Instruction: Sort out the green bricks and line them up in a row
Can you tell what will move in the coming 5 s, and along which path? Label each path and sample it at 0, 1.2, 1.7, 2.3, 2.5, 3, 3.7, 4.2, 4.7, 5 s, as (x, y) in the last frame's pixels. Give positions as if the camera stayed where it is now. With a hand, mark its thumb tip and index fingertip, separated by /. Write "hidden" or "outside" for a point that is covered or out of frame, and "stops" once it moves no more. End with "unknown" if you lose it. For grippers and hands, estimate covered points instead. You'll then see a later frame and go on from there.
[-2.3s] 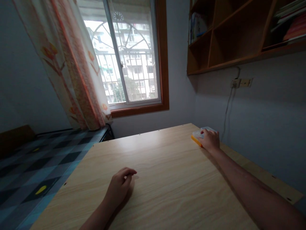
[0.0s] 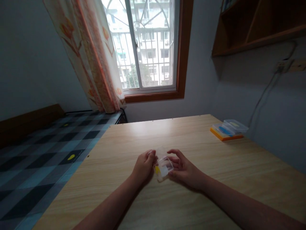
small clear plastic box: (164, 167) (156, 164) (158, 161) (171, 151) (169, 149) (156, 146) (114, 142) (124, 139) (121, 140) (121, 140)
clear plastic hinged box: (236, 126) (236, 126) (236, 126) (236, 126) (236, 126) (236, 126) (236, 126) (233, 126) (231, 119) (180, 134)
bright yellow bricks: (157, 169) hidden (159, 176) stops
left hand: (156, 151)/(156, 161) (169, 176)/(161, 155) (169, 176)/(161, 156) (168, 174)/(160, 155) (163, 163)/(158, 153) (158, 160)/(159, 151) (122, 145)/(117, 143) (128, 145)/(125, 140) (131, 140)/(127, 132) (154, 158)/(158, 145)
right hand: (170, 176)/(168, 155) (169, 173)/(159, 165) (174, 167)/(161, 162) (176, 158)/(174, 144) (175, 154)/(173, 143) (174, 147)/(170, 137) (240, 129)/(244, 122) (231, 128)/(238, 125) (230, 124)/(236, 119) (186, 140)/(187, 132)

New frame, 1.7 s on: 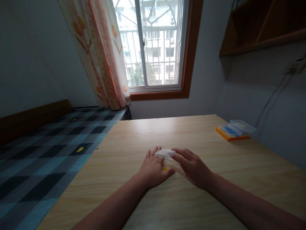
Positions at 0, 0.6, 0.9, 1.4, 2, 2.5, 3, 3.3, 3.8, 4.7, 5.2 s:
small clear plastic box: (165, 154) (177, 146) (175, 145) (163, 141) (122, 136) (131, 133) stops
clear plastic hinged box: (242, 126) (242, 126) (242, 126) (242, 126) (242, 126) (240, 126) (239, 118) (188, 130) (173, 156) (168, 165) (180, 147)
pale yellow-green bricks: hidden hidden hidden hidden hidden hidden (236, 115) hidden hidden (160, 162) (176, 144)
left hand: (175, 171)/(166, 152) (173, 168)/(165, 151) (168, 158)/(164, 149) (164, 155)/(165, 147) (129, 140)/(123, 138) (135, 140)/(131, 135) (137, 135)/(134, 127) (161, 151)/(165, 140) (169, 163)/(175, 154) (156, 139)/(157, 142) (170, 178)/(166, 152)
right hand: (180, 162)/(168, 156) (181, 154)/(180, 141) (180, 150)/(178, 140) (179, 144)/(176, 134) (247, 129)/(251, 122) (237, 128)/(244, 125) (237, 123)/(243, 119) (193, 137)/(194, 129) (176, 167)/(175, 148) (176, 178)/(172, 148) (185, 158)/(181, 139)

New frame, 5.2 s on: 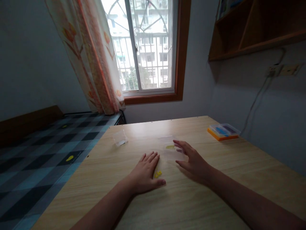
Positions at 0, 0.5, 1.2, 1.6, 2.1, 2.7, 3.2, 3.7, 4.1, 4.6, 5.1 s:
small clear plastic box: (120, 139) (120, 139) (120, 139) (120, 139) (120, 139) (118, 140) (114, 140) (113, 141) (114, 138) (110, 138) hidden
clear plastic hinged box: (172, 151) (155, 159) (168, 154) (173, 149) (167, 149) (166, 149) (147, 145) (129, 135) stops
pale yellow-green bricks: (170, 148) (166, 155) (160, 169) stops
left hand: (164, 182)/(160, 156) (166, 179)/(165, 159) (166, 178)/(165, 160) (166, 178)/(170, 170) (156, 158)/(157, 147) (125, 144)/(123, 143) (121, 145)/(119, 144) (131, 147)/(131, 140) (127, 145)/(123, 141) (125, 141)/(119, 144) (121, 138)/(118, 135)
right hand: (178, 161)/(173, 142) (175, 170)/(159, 163) (179, 162)/(171, 147) (176, 156)/(176, 142) (173, 157)/(172, 143) (174, 155)/(171, 151) (155, 144)/(154, 144) (137, 139)/(136, 134) (162, 138)/(159, 134) (193, 138)/(189, 135) (239, 129)/(238, 121)

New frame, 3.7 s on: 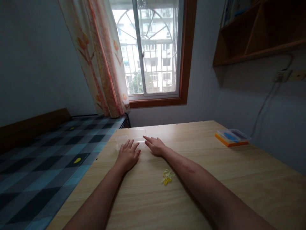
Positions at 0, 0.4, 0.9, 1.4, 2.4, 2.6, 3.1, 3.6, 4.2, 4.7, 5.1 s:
clear box of brown bricks: (240, 134) (240, 134) (240, 134) (240, 134) (243, 135) (244, 135) (227, 125) (170, 155) (170, 164) stops
left hand: (138, 150)/(138, 143) (135, 148)/(130, 144) (132, 144)/(127, 147) (129, 141)/(126, 138) (130, 140)/(128, 136) (130, 140)/(129, 137) (150, 148)/(153, 142) (165, 162)/(166, 152) (170, 168)/(170, 163) (171, 166)/(170, 165) (167, 159)/(166, 158)
right hand: (145, 142)/(143, 137) (170, 142)/(166, 138) (202, 143)/(197, 140) (250, 135)/(248, 127) unknown

